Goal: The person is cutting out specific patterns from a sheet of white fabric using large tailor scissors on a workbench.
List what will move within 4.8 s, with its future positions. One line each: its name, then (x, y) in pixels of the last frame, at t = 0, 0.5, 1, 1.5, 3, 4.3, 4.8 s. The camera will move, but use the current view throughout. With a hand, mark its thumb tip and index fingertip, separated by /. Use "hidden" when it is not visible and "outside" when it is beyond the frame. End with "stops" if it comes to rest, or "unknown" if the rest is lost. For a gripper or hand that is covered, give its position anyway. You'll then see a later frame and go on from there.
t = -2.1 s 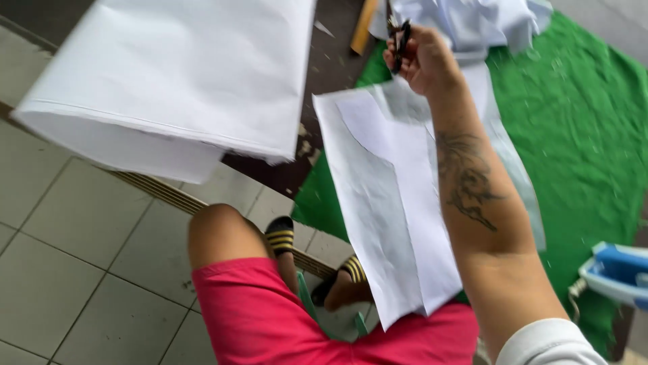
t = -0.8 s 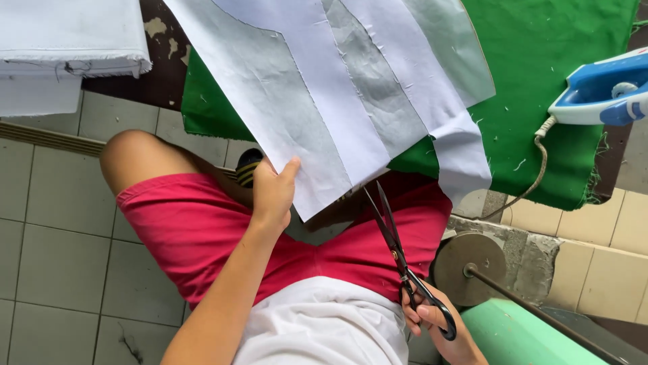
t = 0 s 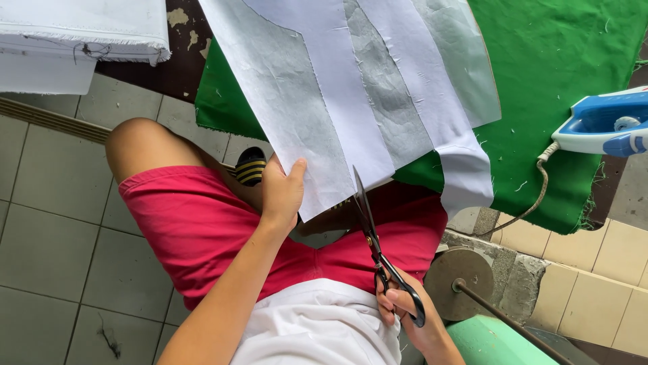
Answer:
black tailor scissors: (374, 245) (369, 228) (368, 228) (368, 220) (345, 170) (331, 140) (326, 121)
white fabric sheet with pattern pieces: (354, 76) (354, 67) (353, 70) (348, 60) (347, 56) (343, 64) (343, 66)
left hand: (302, 160)/(301, 144) (300, 162)/(299, 147) (301, 161)/(300, 149) (299, 161)/(300, 151) (300, 166)/(296, 159) (300, 167)/(296, 169) (300, 168)/(298, 175)
right hand: (384, 292)/(382, 296) (368, 276)/(378, 276) (364, 274)/(383, 279) (368, 263)/(379, 268) (339, 209)/(351, 215) (320, 171)/(338, 181) (319, 147)/(334, 164)

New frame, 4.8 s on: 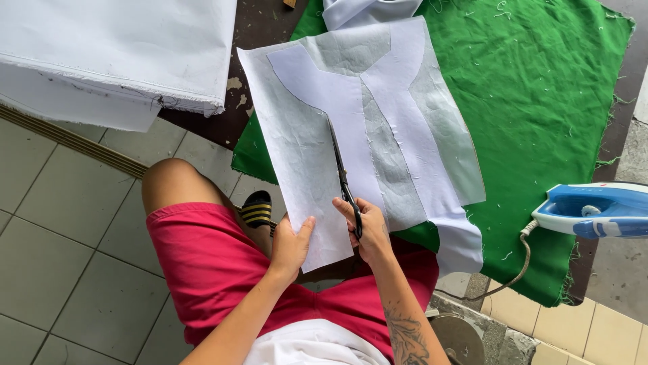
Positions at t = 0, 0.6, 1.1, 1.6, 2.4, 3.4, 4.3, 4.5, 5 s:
black tailor scissors: (342, 177) (343, 175) (344, 175) (342, 179) hidden (496, 184) (382, 182) (377, 178) (375, 167)
white fabric sheet with pattern pieces: (362, 137) (364, 139) (364, 142) (361, 147) (365, 133) (376, 150) (380, 147) stops
left hand: (314, 214)/(311, 220) (315, 215)/(311, 220) (314, 217)/(310, 223) (301, 228)/(281, 211) (413, 205)/(411, 161) (339, 196)/(327, 157) (328, 138)/(331, 123) stops

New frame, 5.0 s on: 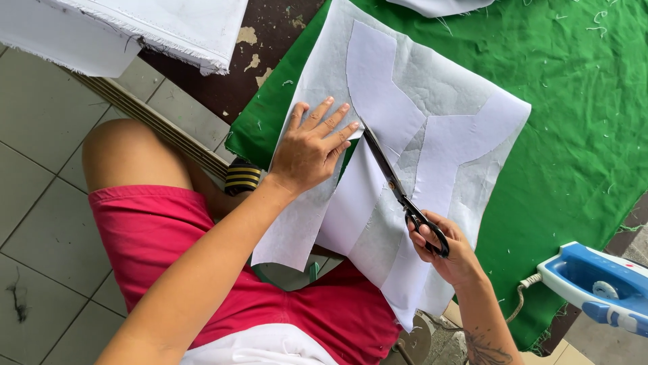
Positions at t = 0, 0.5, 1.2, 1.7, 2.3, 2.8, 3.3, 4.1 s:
black tailor scissors: (395, 186) (396, 187) (393, 179) (382, 170) (375, 164) (363, 160) (352, 143) (346, 116)
white fabric sheet with pattern pieces: (410, 164) (410, 166) (409, 166) (407, 163) (408, 164) (406, 166) (404, 177) (401, 176)
left hand: (352, 140)/(359, 125) (350, 139)/(359, 125) (351, 139)/(360, 124) (348, 137)/(360, 121) (344, 135)/(356, 119) (338, 130)/(350, 114) (330, 122)/(340, 113) (308, 116)/(315, 112)
right hand: (421, 226)/(411, 227) (426, 224)/(410, 225) (418, 220)/(406, 222) (395, 213)/(390, 216) (384, 206)/(381, 210) (364, 202)/(365, 209) (344, 180)/(342, 189) (332, 151)/(330, 162)

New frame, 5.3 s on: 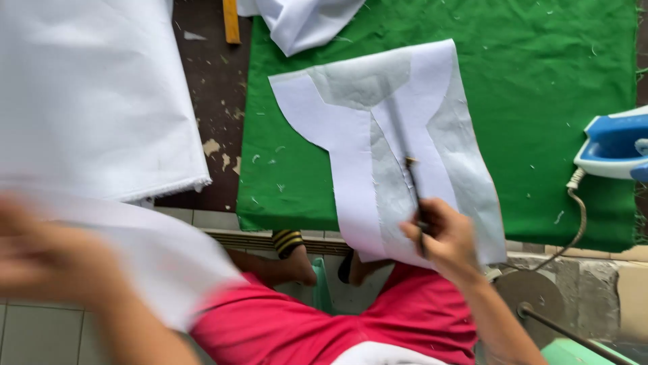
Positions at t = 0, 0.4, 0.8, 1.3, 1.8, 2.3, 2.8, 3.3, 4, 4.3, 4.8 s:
black tailor scissors: (410, 165) (534, 221) (527, 194) (520, 167) (548, 170) (479, 353) (447, 309) (448, 307) (443, 306) (442, 307) (434, 295)
white fabric sheet with pattern pieces: (395, 152) (395, 152) (393, 161) (399, 156) (402, 147) (416, 181) (415, 182) (416, 186) (414, 188) (412, 186) (409, 182)
white fabric offcut strip: (147, 248) (154, 278) (164, 312) stops
right hand: (402, 225)/(412, 218) (514, 261)/(530, 259) (507, 230)/(527, 236) (502, 205)/(518, 204) (518, 221)/(535, 218) outside outside/(458, 358) outside/(459, 357) outside/(457, 361) (459, 364)/(457, 361) (449, 347)/(447, 346)

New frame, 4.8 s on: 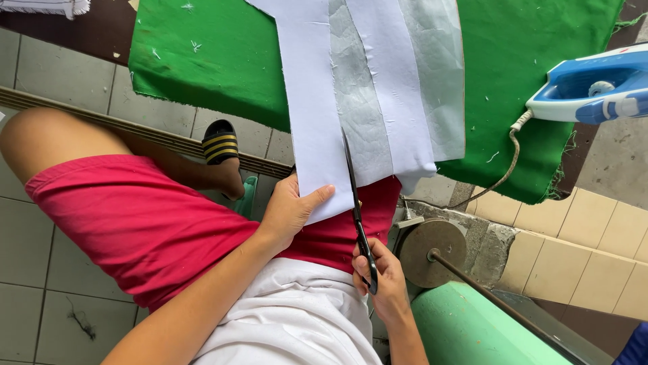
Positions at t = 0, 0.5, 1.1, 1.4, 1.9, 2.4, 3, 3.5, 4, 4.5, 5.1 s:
black tailor scissors: (356, 208) (354, 187) (348, 172) (342, 172) (337, 165) (331, 166) (330, 161) (326, 149) (325, 148) (325, 137) (323, 136)
white fabric sheet with pattern pieces: (361, 86) (364, 83) (363, 74) (359, 75) (356, 74) (354, 71) (350, 70) (349, 72) (360, 67) (361, 62) (358, 62)
left hand: (332, 189)/(330, 179) (334, 195)/(332, 186) (338, 204)/(332, 199) (332, 208)/(327, 202) (319, 207)/(316, 195) (317, 205)/(314, 192) (315, 204)/(309, 192) (315, 209)/(305, 198) (297, 88)/(297, 36) (296, 90)/(295, 42) (294, 91)/(289, 46)
right hand: (358, 257)/(357, 258) (357, 236)/(351, 239) (346, 219)/(341, 220) (336, 222)/(334, 220) (332, 214)/(333, 222) (321, 213)/(325, 216) (320, 207)/(324, 214) (311, 195)/(314, 197) (314, 191)/(313, 195) (308, 182)/(309, 186) (309, 178)/(313, 188)

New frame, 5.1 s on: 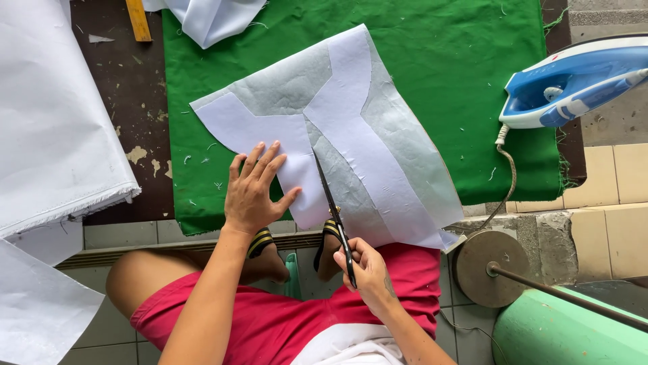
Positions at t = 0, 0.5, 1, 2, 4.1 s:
black tailor scissors: (335, 212) (327, 193) (323, 178) (322, 172) hidden
left hand: (300, 187)/(285, 157) (301, 187)/(287, 155) (305, 185)/(290, 154) (304, 187)/(289, 154) (264, 159)/(258, 156)
right hand: (336, 251)/(342, 257) (326, 236)/(328, 239) (322, 218)/(323, 224) (323, 209)/(324, 215) unknown

